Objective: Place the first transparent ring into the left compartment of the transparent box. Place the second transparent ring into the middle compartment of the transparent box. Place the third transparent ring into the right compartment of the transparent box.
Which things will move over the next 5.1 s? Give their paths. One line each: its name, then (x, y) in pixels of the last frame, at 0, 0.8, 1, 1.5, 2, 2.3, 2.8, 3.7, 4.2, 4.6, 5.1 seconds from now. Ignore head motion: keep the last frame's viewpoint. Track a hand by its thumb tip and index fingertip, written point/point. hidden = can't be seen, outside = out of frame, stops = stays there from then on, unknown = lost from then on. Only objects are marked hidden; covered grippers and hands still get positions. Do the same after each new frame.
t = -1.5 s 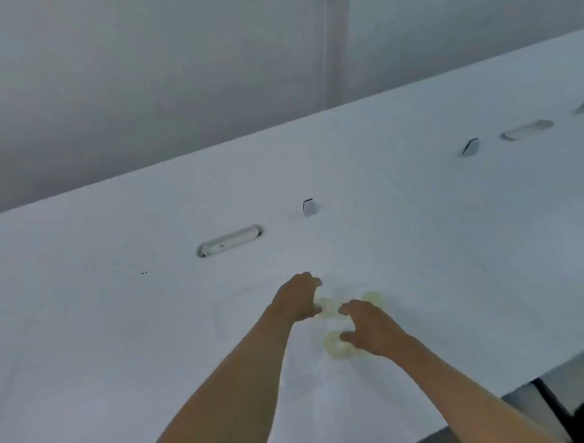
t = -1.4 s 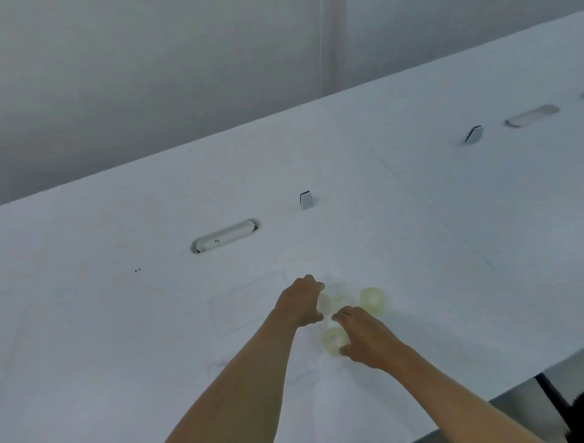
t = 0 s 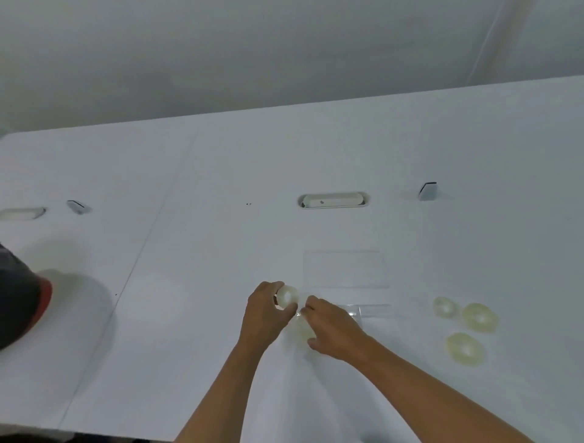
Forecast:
yellowish translucent ring: (307, 330) (319, 337) stops
yellowish translucent ring: (464, 348) (464, 348) (464, 348) (464, 348) (464, 348) (462, 347) (403, 321) (343, 336) (349, 336) stops
small clear ring: (287, 297) (307, 317) hidden hidden hidden hidden hidden hidden hidden hidden hidden
small clear ring: (445, 307) (445, 307) (445, 307) (445, 307) (445, 307) (456, 310) (374, 260) (327, 316) hidden hidden hidden
left hand: (296, 306)/(286, 287) (310, 326)/(303, 301) (319, 337)/(315, 320) (354, 318)/(348, 287) (446, 320)/(449, 290) (441, 313)/(452, 305) (385, 270)/(376, 250) (333, 323)/(329, 301) (348, 340)/(347, 324) (370, 322)/(362, 295) (327, 375)/(325, 294)
right hand: (312, 338)/(310, 319) (327, 318)/(320, 310) (329, 311)/(324, 298) (402, 315)/(402, 298) (453, 359)/(465, 323) (461, 357)/(461, 329) (392, 333)/(397, 304) (347, 348)/(347, 328) (409, 307)/(408, 292) (485, 316)/(492, 302) (468, 328)/(471, 296)

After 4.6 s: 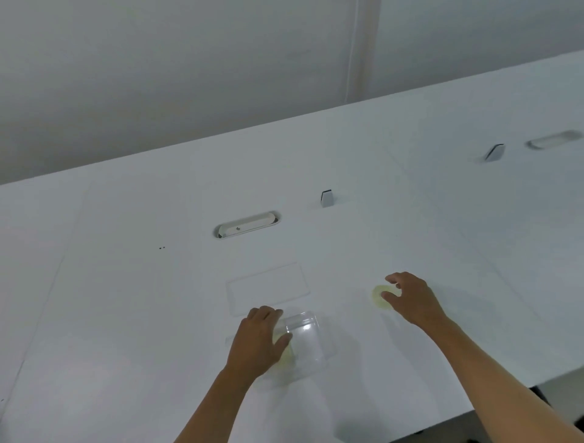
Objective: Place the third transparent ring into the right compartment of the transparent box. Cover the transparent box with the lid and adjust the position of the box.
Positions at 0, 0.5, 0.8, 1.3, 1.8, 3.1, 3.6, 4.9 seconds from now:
yellowish translucent ring: (385, 296) (379, 296) (359, 295) (300, 343) (302, 339) stops
transparent rectangular lid: (267, 288) (267, 288) (267, 288) (267, 288) (267, 288) (254, 275) (277, 340) (280, 343)
left hand: (292, 333)/(282, 309) (262, 399)/(249, 319) (261, 388)/(250, 328) (254, 388)/(251, 335) (263, 383)/(234, 318) (207, 290)/(203, 284) (240, 371)/(220, 348) (240, 369)/(223, 352)
right hand: (383, 295)/(387, 281) (377, 309)/(375, 281) (358, 307)/(356, 283) (315, 346)/(305, 333) (296, 341)/(296, 317) (290, 273)/(295, 252) (314, 346)/(313, 304) (315, 353)/(317, 308)

